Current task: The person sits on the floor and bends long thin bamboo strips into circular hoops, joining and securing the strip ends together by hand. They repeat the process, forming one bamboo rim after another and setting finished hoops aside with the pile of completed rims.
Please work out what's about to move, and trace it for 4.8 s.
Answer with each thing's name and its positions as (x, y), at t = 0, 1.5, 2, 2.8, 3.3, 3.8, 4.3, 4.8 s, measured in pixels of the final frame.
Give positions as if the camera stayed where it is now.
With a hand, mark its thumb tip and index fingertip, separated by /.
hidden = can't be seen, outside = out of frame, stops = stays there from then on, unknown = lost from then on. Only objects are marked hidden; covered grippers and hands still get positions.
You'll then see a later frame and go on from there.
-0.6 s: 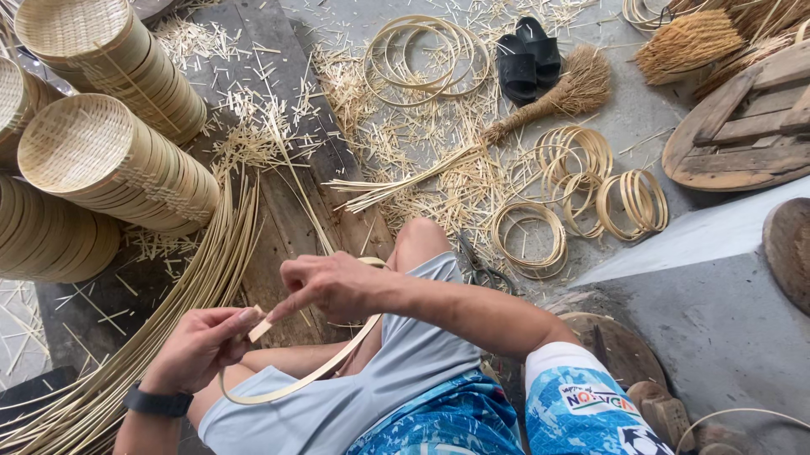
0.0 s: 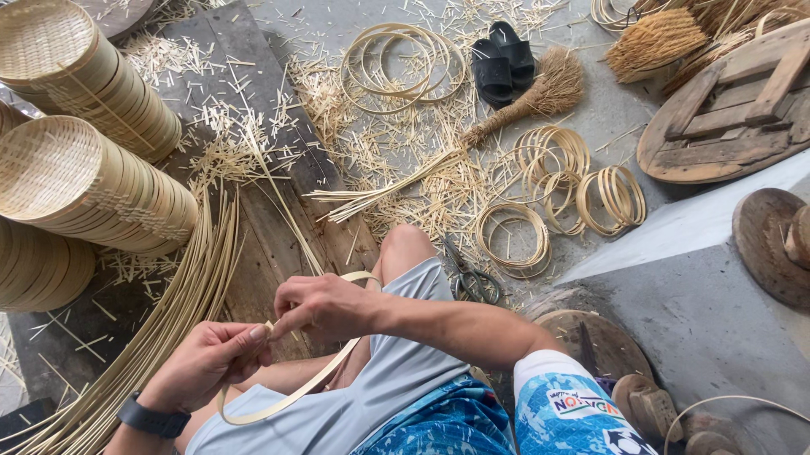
wide bamboo strip hoop: (304, 379) (322, 308) (317, 330) (225, 321) (218, 326) (224, 329) (248, 293) (258, 296)
thin bamboo binding strip: hidden hidden hidden hidden hidden (319, 255) (269, 287) (283, 350)
left hand: (256, 329)/(268, 351) (301, 328)/(317, 328) (297, 342)/(314, 350) (195, 377)/(217, 375) (183, 399)/(209, 392) (195, 391)/(216, 386) (252, 355)/(270, 350) (260, 359)/(273, 353)
right hand: (298, 330)/(268, 338) (316, 317)/(345, 277) (315, 331)/(348, 288) (363, 311)/(359, 311) (369, 243)/(374, 243) (318, 304)/(322, 298) (276, 337)/(270, 332) (287, 341)/(291, 339)

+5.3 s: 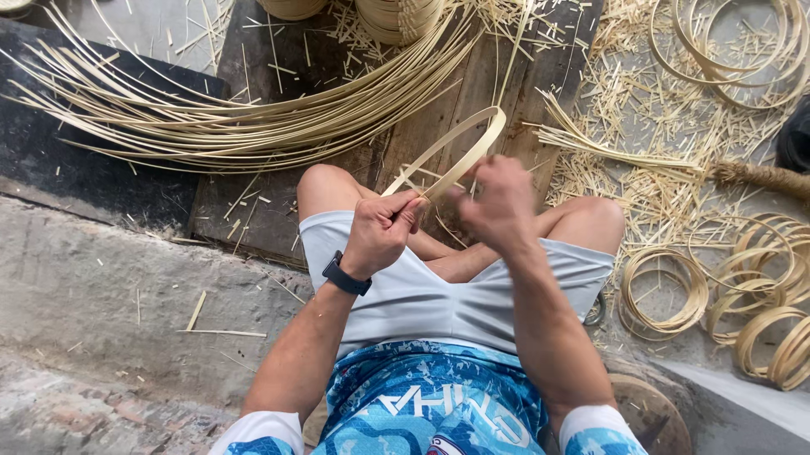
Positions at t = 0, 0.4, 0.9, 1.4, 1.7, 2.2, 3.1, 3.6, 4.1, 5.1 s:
wide bamboo strip hoop: (449, 154) (474, 126) (486, 187) (506, 136) (425, 144) (451, 142) (463, 143) (447, 149) (448, 114) (403, 234)
thin bamboo binding strip: (443, 225) (373, 119) (442, 96) (383, 167) (226, 162) (323, 93) (330, 130) (467, 145) (424, 150) (419, 192)
left hand: (422, 202)/(423, 214) (414, 187)/(414, 206) (420, 217)/(428, 226) (422, 199)/(432, 189) (380, 171)/(391, 180) (406, 199)/(417, 189) (414, 199)/(421, 195) (401, 184)/(401, 163) (373, 192)/(374, 185) (408, 187)/(410, 191)
right hand: (442, 190)/(449, 173) (415, 186)/(418, 184) (409, 150)/(409, 163) (425, 195)/(428, 188) (417, 213)/(421, 213) (417, 176)/(413, 177) (425, 178)/(420, 178) (431, 177)/(422, 181) (378, 191)/(370, 191) (438, 192)/(432, 185)

